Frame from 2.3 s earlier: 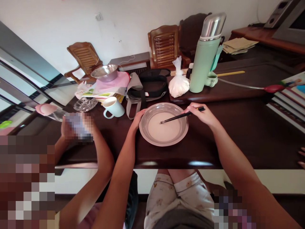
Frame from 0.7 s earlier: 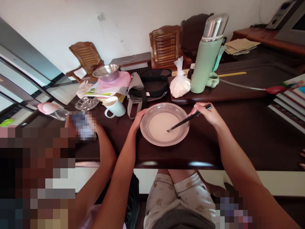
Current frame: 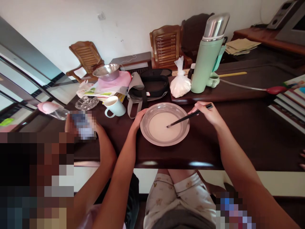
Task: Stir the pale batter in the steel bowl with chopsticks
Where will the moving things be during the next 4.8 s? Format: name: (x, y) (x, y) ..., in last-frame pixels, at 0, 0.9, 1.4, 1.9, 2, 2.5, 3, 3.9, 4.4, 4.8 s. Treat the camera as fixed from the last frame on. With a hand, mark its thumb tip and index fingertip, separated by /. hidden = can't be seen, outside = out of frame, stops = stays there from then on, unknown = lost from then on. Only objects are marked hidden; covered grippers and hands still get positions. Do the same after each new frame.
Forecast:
black chopsticks: (189, 116) (180, 118) (188, 114) (186, 119) (180, 118) (188, 115) (184, 119) (186, 114) (185, 118) (183, 119)

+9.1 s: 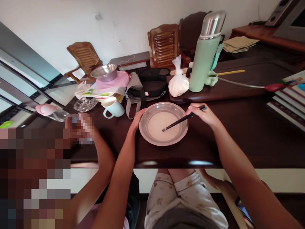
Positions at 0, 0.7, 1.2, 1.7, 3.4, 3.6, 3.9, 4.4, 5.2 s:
black chopsticks: (184, 118) (186, 117) (178, 117) (187, 115) (180, 117) (185, 118) (186, 115) (180, 119) (180, 115)

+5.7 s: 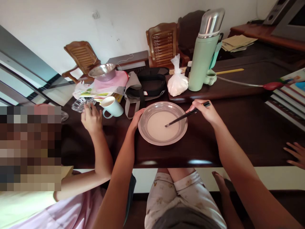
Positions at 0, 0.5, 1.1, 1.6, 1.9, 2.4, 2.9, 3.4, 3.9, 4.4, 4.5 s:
black chopsticks: (187, 114) (180, 119) (184, 117) (179, 115) (180, 120) (180, 114) (185, 118) (178, 117) (186, 114) (181, 119) (178, 116)
left hand: (85, 112)/(86, 101) (86, 109)/(103, 106) (86, 111)/(100, 105) (78, 111)/(102, 112) unknown
right hand: (190, 103)/(187, 112) (186, 108)/(183, 115) (188, 105)/(185, 114) (187, 107)/(184, 113) (186, 107)/(184, 114) (187, 106)/(184, 112) (188, 105)/(186, 114) (185, 108)/(182, 114) (189, 103)/(187, 112) (187, 107)/(184, 115) (185, 108)/(182, 114)

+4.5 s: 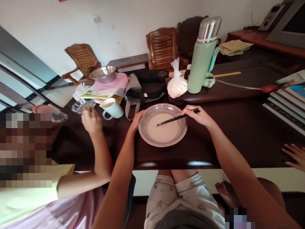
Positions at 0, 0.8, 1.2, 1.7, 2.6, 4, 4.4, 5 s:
black chopsticks: (178, 118) (180, 116) (183, 116) (185, 119) (179, 117) (182, 117) (185, 115) (181, 121)
left hand: (84, 112)/(88, 102) (81, 112)/(88, 103) (81, 112)/(89, 103) (82, 112)/(89, 103) (82, 111)/(88, 103) (144, 111)/(149, 111) unknown

